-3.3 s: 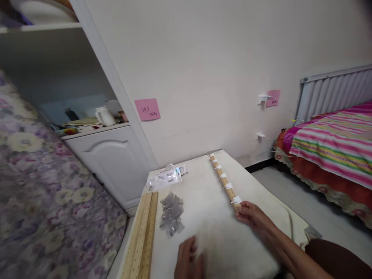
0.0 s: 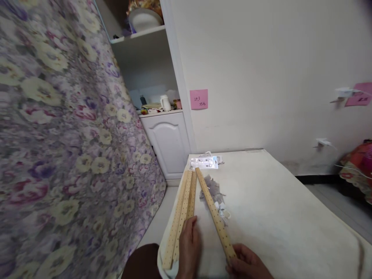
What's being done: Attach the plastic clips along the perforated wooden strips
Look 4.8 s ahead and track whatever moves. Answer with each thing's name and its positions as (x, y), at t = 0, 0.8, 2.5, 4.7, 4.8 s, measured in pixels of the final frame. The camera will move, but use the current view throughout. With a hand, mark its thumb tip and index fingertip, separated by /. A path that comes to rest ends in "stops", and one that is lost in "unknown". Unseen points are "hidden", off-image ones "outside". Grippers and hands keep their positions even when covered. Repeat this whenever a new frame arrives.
perforated wooden strip: (212, 207) (187, 206) (191, 204) stops
left hand: (196, 227)/(199, 219) (183, 231)/(185, 228) (218, 242)/(222, 239) unknown
right hand: (226, 257)/(225, 253) (185, 254)/(188, 253) (233, 196)/(233, 199) (269, 231)/(252, 254) (273, 231)/(253, 252)

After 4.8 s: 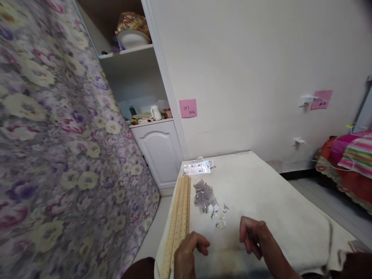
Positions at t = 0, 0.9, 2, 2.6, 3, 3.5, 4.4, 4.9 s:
perforated wooden strip: (184, 217) (184, 217) (184, 217) (184, 217) (185, 212) (184, 214) (216, 220) (241, 236)
left hand: (189, 248)/(208, 250) (190, 204)/(210, 216) (191, 196)/(210, 211) (191, 198)/(208, 211) (193, 226)/(192, 224) (186, 238)/(183, 238) (203, 247)/(199, 238) (202, 237)/(193, 221)
right hand: (257, 219)/(243, 243) (245, 195)/(234, 224) (237, 189)/(231, 216) (238, 187)/(233, 213) (223, 216)/(225, 231) (213, 248)/(214, 251) (242, 252)/(234, 241) (283, 259)/(273, 248)

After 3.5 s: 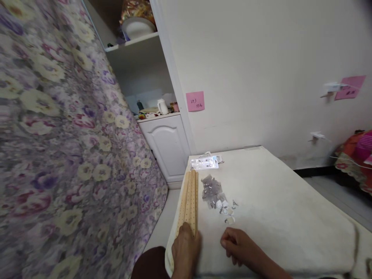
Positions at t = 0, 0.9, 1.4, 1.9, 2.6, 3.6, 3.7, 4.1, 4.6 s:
perforated wooden strip: (193, 208) (226, 215) (253, 236) (259, 240) (256, 241) (265, 245) (266, 245) (275, 245) (275, 245)
white plastic clip: hidden hidden hidden (230, 209) (232, 209) (229, 212) (229, 214) (229, 223) (223, 227)
left hand: (195, 231)/(192, 231) (212, 241)/(208, 231) (211, 231)/(201, 215) (212, 228)/(206, 214) (211, 225)/(208, 214) (211, 227)/(210, 217) (211, 227)/(210, 218) (224, 222)/(229, 229) (220, 226)/(223, 238)
right hand: (223, 243)/(223, 245) (254, 250)/(245, 237) (299, 260)/(287, 248) (308, 261)/(295, 246) (240, 219)/(236, 215) (232, 210)/(232, 215) (232, 211)/(232, 216) (231, 219)/(231, 226) (228, 230)/(230, 228)

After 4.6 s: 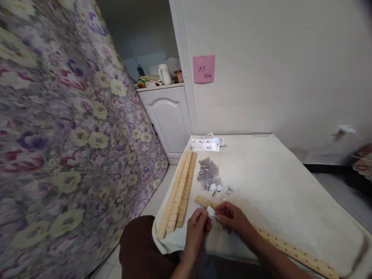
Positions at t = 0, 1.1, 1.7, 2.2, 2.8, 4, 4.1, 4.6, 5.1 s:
white plastic clip: (211, 212) (200, 205) (204, 210) (200, 200) stops
left hand: (208, 210)/(208, 221) (198, 204)/(199, 211) (203, 203)/(203, 210) (200, 211)/(199, 201) (198, 207)/(201, 207) stops
right hand: (215, 216)/(218, 214) (204, 214)/(206, 211) (203, 205)/(206, 204) (204, 196)/(205, 197) stops

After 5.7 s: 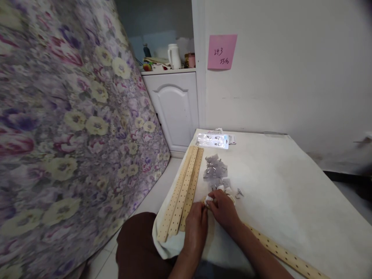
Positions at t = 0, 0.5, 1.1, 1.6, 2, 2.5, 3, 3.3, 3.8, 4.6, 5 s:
perforated wooden strip: (259, 236) (259, 236) (259, 236) (259, 236) (252, 232) (258, 236) (247, 233) (245, 233) (241, 230) (239, 237) (239, 237)
white plastic clip: (208, 200) (208, 200) (208, 200) (208, 200) (208, 201) (208, 201) (207, 199) (207, 194) (205, 191) stops
left hand: (205, 208)/(208, 213) (205, 208)/(208, 213) (205, 208)/(208, 212) (205, 209)/(207, 212) (205, 211)/(206, 209) (204, 218)/(204, 213) stops
right hand: (211, 201)/(209, 199) (210, 201)/(209, 198) (210, 201)/(209, 199) (211, 201)/(209, 197) (238, 216)/(237, 212) (272, 250)/(270, 244) (267, 255)/(267, 251) (262, 255)/(261, 250) (254, 250)/(255, 249) (241, 211)/(239, 207) (235, 200)/(234, 202)

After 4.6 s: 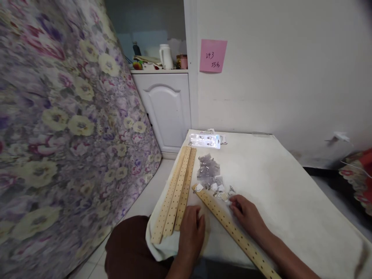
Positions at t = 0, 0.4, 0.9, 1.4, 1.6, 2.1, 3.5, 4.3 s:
white plastic clip: (226, 198) (225, 195) (232, 209) (234, 222) (233, 226) (234, 219) (228, 211) (209, 200)
left hand: (201, 216)/(202, 213) (201, 216)/(202, 212) (207, 217)/(209, 213) (227, 222)/(226, 223) (227, 226)/(227, 229) (226, 222)/(225, 213) (224, 223)/(222, 218) (206, 205)/(208, 207)
right hand: (233, 207)/(231, 203) (228, 197)/(227, 198) (232, 205)/(235, 208) (235, 218)/(236, 219) (232, 223)/(236, 223) (240, 219)/(237, 218) (228, 209)/(226, 205) (212, 199)/(211, 197)

